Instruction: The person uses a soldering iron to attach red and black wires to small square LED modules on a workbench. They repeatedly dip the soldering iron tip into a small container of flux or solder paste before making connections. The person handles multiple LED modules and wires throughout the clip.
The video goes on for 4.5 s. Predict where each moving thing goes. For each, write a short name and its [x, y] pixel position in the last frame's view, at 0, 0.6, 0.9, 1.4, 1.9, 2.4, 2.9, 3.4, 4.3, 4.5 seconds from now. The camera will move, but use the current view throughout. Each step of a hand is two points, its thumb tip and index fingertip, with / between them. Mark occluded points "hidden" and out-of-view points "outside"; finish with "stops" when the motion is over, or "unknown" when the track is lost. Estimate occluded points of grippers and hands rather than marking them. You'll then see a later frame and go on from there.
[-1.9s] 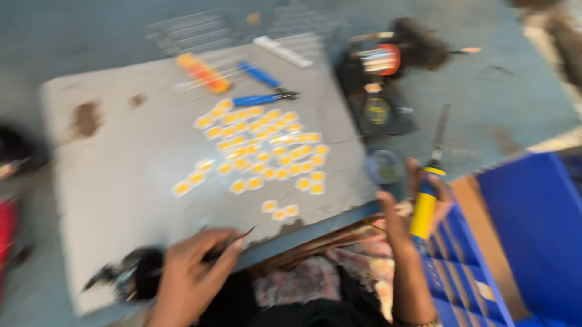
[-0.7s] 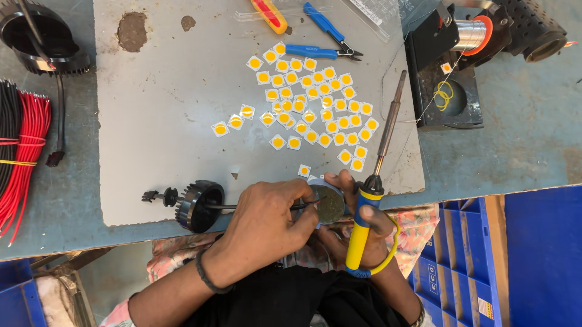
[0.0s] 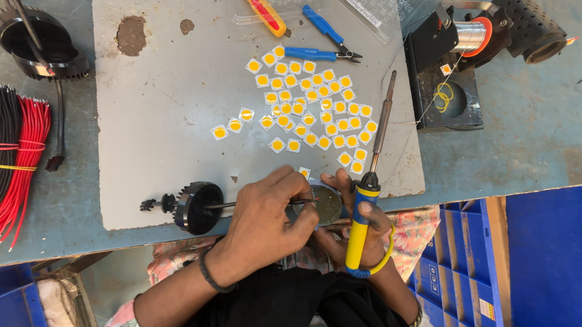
yellow and blue soldering iron: [366, 198] [362, 196] [373, 192] [368, 194] [425, 183] [462, 168] [331, 154] [309, 167] [311, 169] [354, 179]
small round blue flux container: [321, 203] [318, 206] [327, 202] [324, 206] [368, 188] [432, 163] [433, 155] stops
round black lamp housing with cable: [198, 207] [200, 203] [202, 204] [199, 202] [180, 205] [149, 183] [143, 177] [137, 171] [144, 172] [144, 173]
square white and yellow LED module: [304, 173] [304, 173] [304, 173] [304, 173] [304, 173] [304, 173] [304, 173] [281, 181] [271, 184] [268, 183]
left hand: [312, 209]/[304, 197] [311, 207]/[313, 195] [316, 207]/[317, 194] [315, 207]/[315, 194] [292, 196]/[289, 186] [264, 192]/[260, 185] [262, 206]/[258, 203] [254, 212]/[249, 203] [261, 210]/[258, 197] [261, 206]/[260, 194]
right hand: [309, 228]/[355, 207] [306, 229]/[352, 204] [315, 225]/[362, 201] [312, 228]/[359, 203] [350, 204]/[412, 182] [389, 177]/[454, 166] [299, 178]/[319, 154] [285, 192]/[294, 174] [290, 190]/[298, 173] [342, 197]/[358, 168]

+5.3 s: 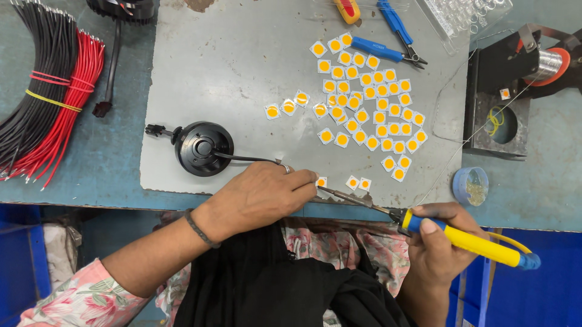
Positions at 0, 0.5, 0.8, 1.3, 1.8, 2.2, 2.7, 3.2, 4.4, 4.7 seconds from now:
yellow and blue soldering iron: [418, 223] [413, 225] [424, 230] [409, 226] [419, 229] [406, 227] [429, 227] [486, 211] [508, 191] [503, 189]
round black lamp housing with cable: [204, 149] [201, 148] [200, 148] [198, 147] [197, 147] [197, 148] [198, 146] [191, 148] [186, 135] [186, 134]
left hand: [294, 197]/[302, 188] [296, 194]/[298, 189] [296, 194]/[294, 192] [293, 193]/[293, 191] [293, 193]/[293, 191] [299, 196]/[294, 193] [295, 194]/[292, 192] [295, 202]/[297, 190] [279, 192]/[282, 180] [279, 190]/[283, 179]
right hand: [431, 221]/[423, 216] [423, 222]/[417, 213] [432, 228]/[426, 220] [416, 224]/[413, 214] [432, 228]/[426, 218] [415, 225]/[410, 214] [446, 230]/[436, 220] [490, 243]/[504, 208] [520, 190]/[526, 189] [513, 189]/[518, 187]

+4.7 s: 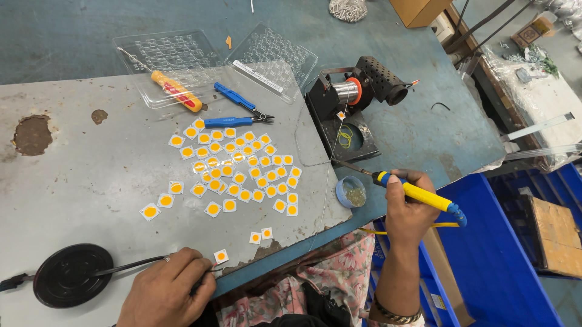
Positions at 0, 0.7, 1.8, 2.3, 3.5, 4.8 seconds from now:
yellow and blue soldering iron: [388, 181] [313, 209] [239, 217] [238, 216] [229, 219] [290, 254]
round black lamp housing with cable: [74, 275] [84, 266] [91, 253] [89, 252] [79, 256] [82, 255]
square white and yellow LED module: [221, 256] [221, 256] hidden hidden [193, 272] [200, 265]
left hand: [209, 277]/[209, 264] [215, 276]/[211, 266] [206, 278]/[216, 265] [211, 277]/[211, 268] [200, 278]/[198, 270] [202, 276]/[199, 271]
right hand: [394, 178]/[396, 174] [309, 233]/[313, 211] [226, 257]/[227, 236] [224, 256]/[227, 234] [216, 260]/[217, 238] [296, 250]/[297, 242]

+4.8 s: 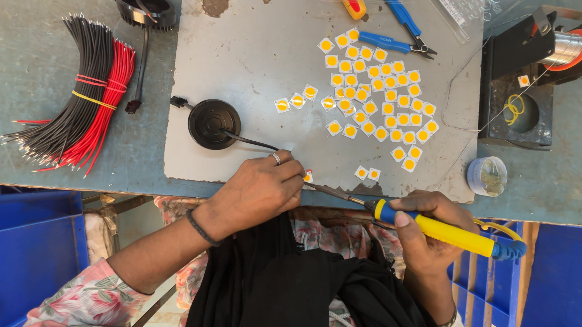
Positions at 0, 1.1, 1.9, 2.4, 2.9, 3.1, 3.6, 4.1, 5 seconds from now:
yellow and blue soldering iron: [389, 213] [387, 213] [417, 209] outside outside hidden hidden hidden [558, 230]
round black lamp housing with cable: [215, 124] [214, 123] [215, 123] [313, 177] outside hidden hidden hidden hidden
round black lamp housing with cable: [148, 14] [148, 14] [148, 14] [148, 14] [148, 14] [148, 14] [160, 9] outside [245, 108]
square white and yellow LED module: [307, 178] [310, 176] [310, 178] [306, 166] outside outside hidden hidden hidden
left hand: [295, 190]/[294, 184] [297, 188]/[296, 182] [299, 189]/[299, 181] [325, 144]/[320, 127] outside outside outside [174, 11]/outside [243, 65]/[249, 56]
right hand: [399, 212]/[401, 204] [395, 210]/[399, 203] [436, 209]/[438, 203] outside outside outside [572, 249]/[572, 233] [562, 244]/[550, 221] [544, 262]/[572, 239]

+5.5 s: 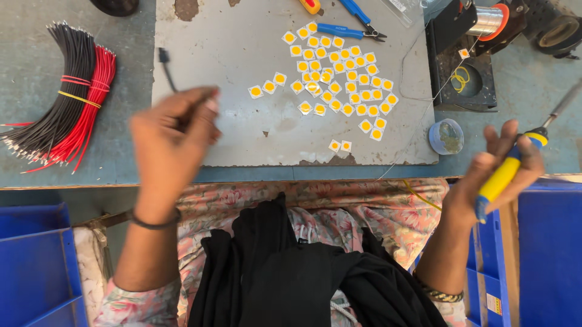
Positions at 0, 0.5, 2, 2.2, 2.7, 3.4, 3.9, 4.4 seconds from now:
yellow and blue soldering iron: [527, 145] [501, 134] [392, 152] [390, 152] [394, 146] [390, 145] [431, 138] [496, 131]
small round blue flux container: [446, 137] [446, 137] [351, 166] [351, 165] [352, 160] [349, 164] [379, 152] [462, 130]
round black lamp housing with cable: [231, 113] [245, 130] [279, 146] [279, 146] [276, 145] [280, 142] [269, 137] [267, 118]
left hand: [214, 104]/[216, 98] [300, 150]/[302, 143] [342, 163]/[333, 162] [342, 164]/[334, 161] [342, 161]/[333, 155] [344, 161]/[339, 155] [330, 153]/[327, 149] [312, 150]/[309, 144]
right hand: [477, 155]/[526, 145] [424, 147]/[487, 127] [336, 191]/[373, 164] [335, 193]/[372, 164] [335, 186]/[376, 155] [334, 191]/[373, 157] [369, 171]/[420, 144] [420, 141]/[476, 124]

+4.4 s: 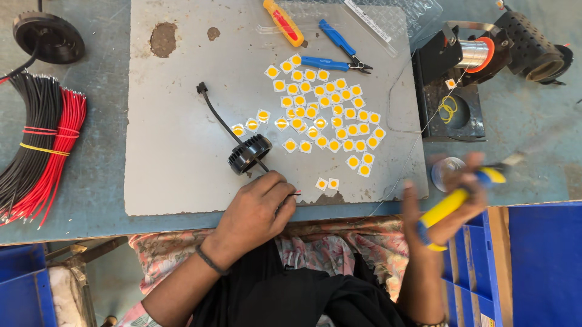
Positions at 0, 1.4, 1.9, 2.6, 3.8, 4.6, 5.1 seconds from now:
yellow and blue soldering iron: [480, 182] [330, 173] [406, 197] [388, 212] [380, 214] [380, 214] [399, 213]
square white and yellow LED module: [322, 183] [297, 192] stops
left hand: [293, 199]/[290, 193] [288, 210]/[281, 202] [287, 207]/[282, 200] [286, 206]/[282, 198] [285, 203]/[279, 200] stops
right hand: [405, 183]/[460, 175] [306, 194]/[314, 180] [421, 216]/[420, 188] [400, 213]/[397, 204] [390, 215]/[389, 207] [388, 215]/[386, 207] [416, 217]/[412, 203]

